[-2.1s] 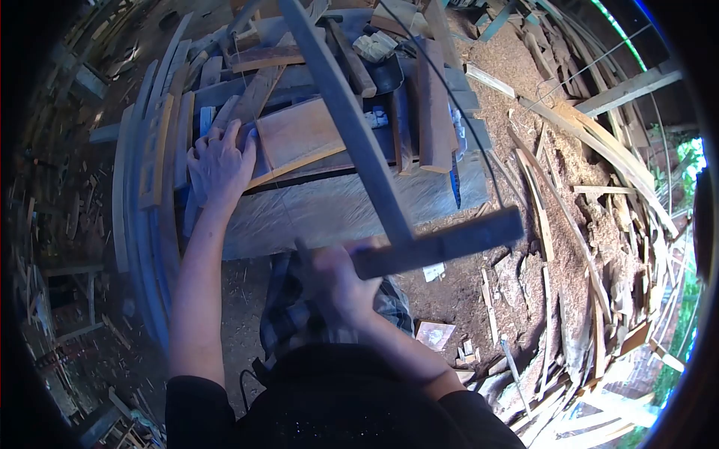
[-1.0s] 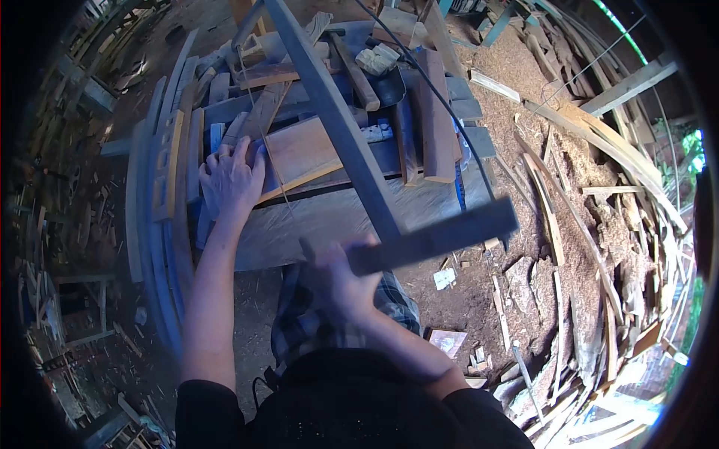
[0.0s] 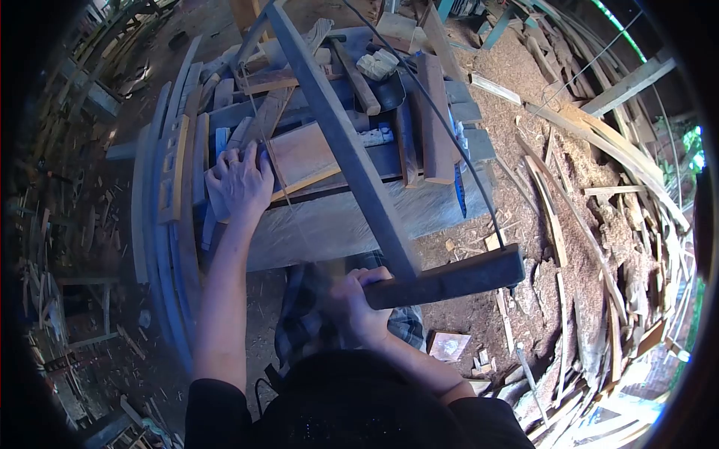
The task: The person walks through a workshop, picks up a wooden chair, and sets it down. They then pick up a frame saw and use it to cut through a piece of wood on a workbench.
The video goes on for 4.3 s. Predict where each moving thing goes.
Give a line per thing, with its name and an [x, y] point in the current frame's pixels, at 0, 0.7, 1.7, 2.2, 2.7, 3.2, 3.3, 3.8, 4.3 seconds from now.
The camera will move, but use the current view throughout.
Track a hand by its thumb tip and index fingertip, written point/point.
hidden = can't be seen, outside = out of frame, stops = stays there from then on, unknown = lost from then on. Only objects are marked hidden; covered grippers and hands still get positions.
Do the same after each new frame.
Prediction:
wooden frame saw: [344, 140] [335, 130] [348, 142] [349, 146] [353, 155] [357, 157] [361, 158] [360, 156] [352, 146]
right hand: [349, 278]/[358, 281] [332, 241]/[334, 243] [335, 244]/[341, 249] [339, 252]/[346, 255] [346, 269]/[353, 273] [346, 271]/[353, 276] [350, 274]/[356, 278] [348, 268]/[354, 270] [341, 252]/[345, 258]

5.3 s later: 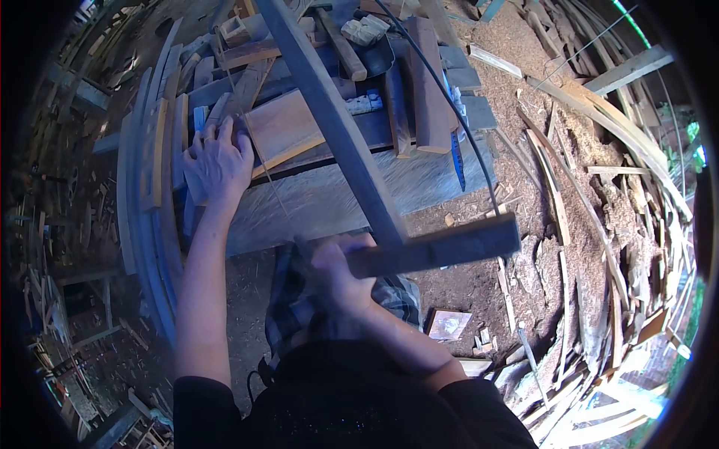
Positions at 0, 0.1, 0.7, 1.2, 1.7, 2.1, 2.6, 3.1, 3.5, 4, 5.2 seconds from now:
wooden frame saw: [336, 121] [339, 127] [333, 124] [326, 119] [324, 102] [331, 106] [325, 97] [328, 90] [330, 89] [328, 92] [304, 64]
right hand: [329, 244]/[335, 249] [332, 249]/[339, 254] [325, 240]/[329, 246] [319, 233]/[323, 237] [317, 220]/[323, 224] [329, 244]/[335, 244] [333, 252]/[340, 252] [333, 244]/[343, 247] [336, 246]/[347, 249] [333, 247]/[343, 249] [312, 207]/[323, 208]

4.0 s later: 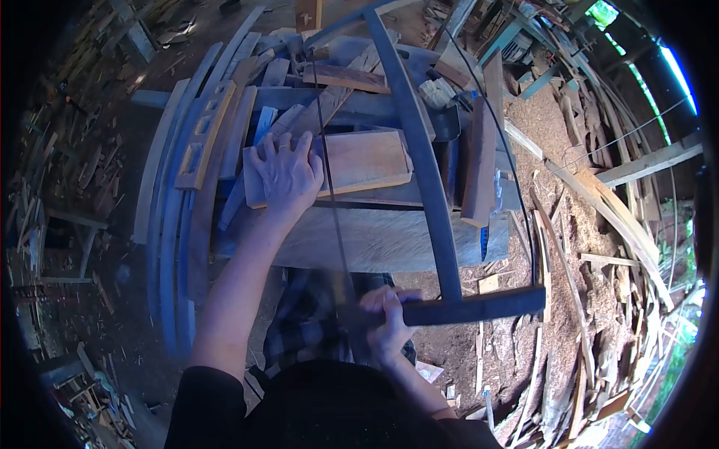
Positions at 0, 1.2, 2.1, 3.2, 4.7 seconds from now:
wooden frame saw: [421, 155] [411, 123] [431, 83] [424, 124] [446, 170]
left hand: [308, 154]/[304, 134] [309, 154]/[305, 134] [297, 149]/[296, 131] [452, 109]/[441, 120] [469, 182]/[444, 182]
right hand: [388, 287]/[394, 290] [379, 248]/[388, 252] [415, 291]/[432, 284] [395, 330]/[428, 306] [380, 330]/[384, 337]

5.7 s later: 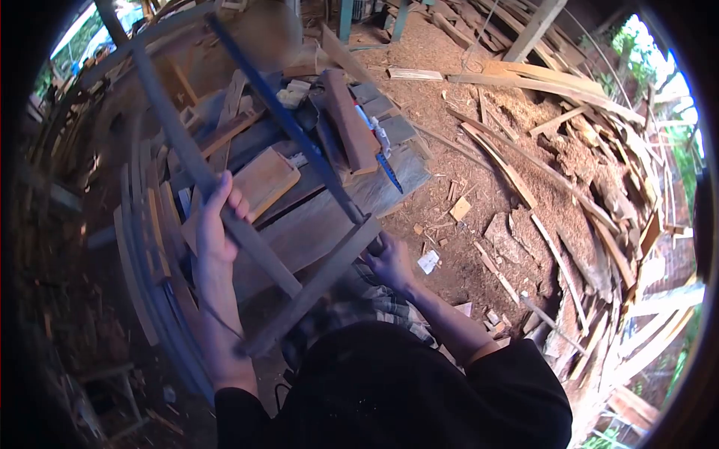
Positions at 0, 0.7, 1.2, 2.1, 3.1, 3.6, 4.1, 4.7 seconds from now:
wooden frame saw: [213, 193] [171, 316] [200, 305] [175, 241] [190, 183] [226, 182] [252, 176] [259, 183]
left hand: [222, 172]/[226, 183] [277, 325]/[245, 310] [279, 315]/[254, 299] [190, 243]/[189, 240] [280, 278]/[263, 269] [296, 258]/[278, 249] [315, 254]/[296, 245] [316, 249]/[298, 243]
right hand: [362, 248]/[367, 231] [384, 255]/[389, 245] [389, 261]/[387, 249] [388, 233]/[384, 209] [365, 226]/[363, 231] [368, 228]/[367, 229] [353, 181]/[353, 188] [359, 208]/[358, 214]

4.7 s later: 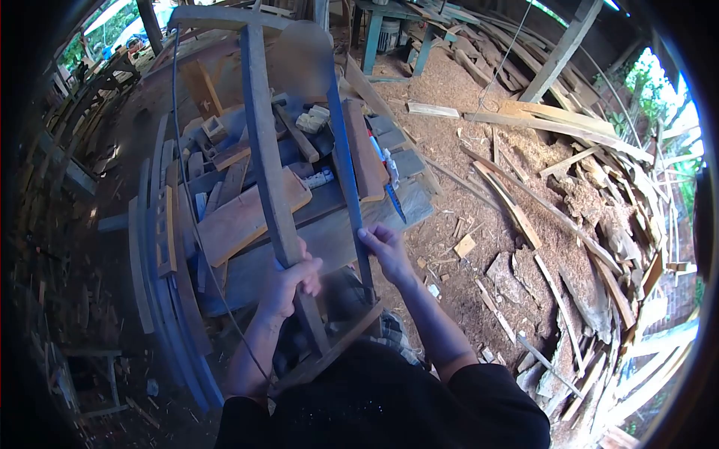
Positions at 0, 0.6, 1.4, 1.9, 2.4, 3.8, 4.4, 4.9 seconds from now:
wooden frame saw: [274, 196] [269, 185] [312, 170] [322, 155] [320, 166] [337, 145] [353, 146] [350, 149]
left hand: [317, 262]/[302, 254] [317, 221]/[299, 223] [362, 191]/[336, 192] [361, 173]/[335, 170] [360, 185]/[338, 186] [371, 157]/[352, 159] [323, 163]/[317, 159] [294, 189]/[269, 169]
right hand: [362, 231]/[361, 237] [366, 318]/[367, 286] [366, 333]/[369, 319] [346, 335]/[342, 315] [369, 268]/[382, 234] [357, 278]/[367, 287] stops

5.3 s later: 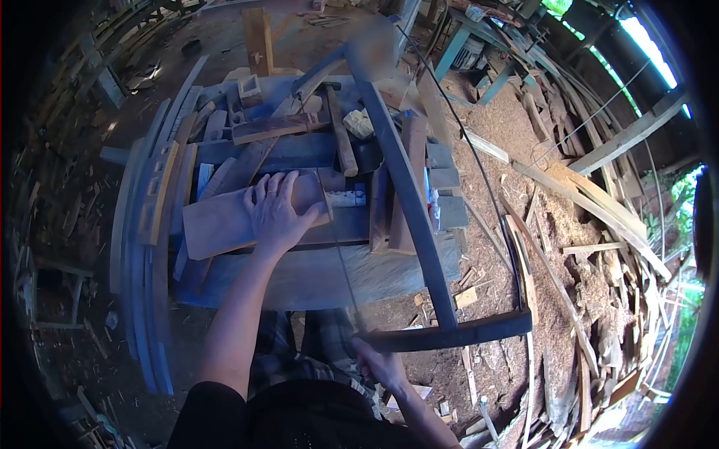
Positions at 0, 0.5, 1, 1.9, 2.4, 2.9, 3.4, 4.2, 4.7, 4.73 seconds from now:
wooden frame saw: [406, 189] [406, 180] [409, 179] [405, 162] [405, 164] [402, 157] [403, 166] [408, 188] [406, 188] [409, 196]
left hand: [316, 209]/[294, 173] [315, 209]/[295, 173] [314, 208]/[293, 172] [315, 208]/[294, 171] [314, 206]/[296, 170] [315, 206]/[296, 170] [318, 205]/[298, 170] [317, 199]/[299, 171] [309, 192]/[297, 170] [309, 192]/[297, 170]
right hand: [356, 339]/[362, 355] [359, 329]/[366, 350] [356, 322]/[363, 345] [348, 298]/[354, 321] [351, 300]/[358, 326] [348, 292]/[350, 314] [350, 302]/[355, 322] [363, 322]/[365, 335] [362, 323]/[364, 331] [363, 330]/[364, 337]

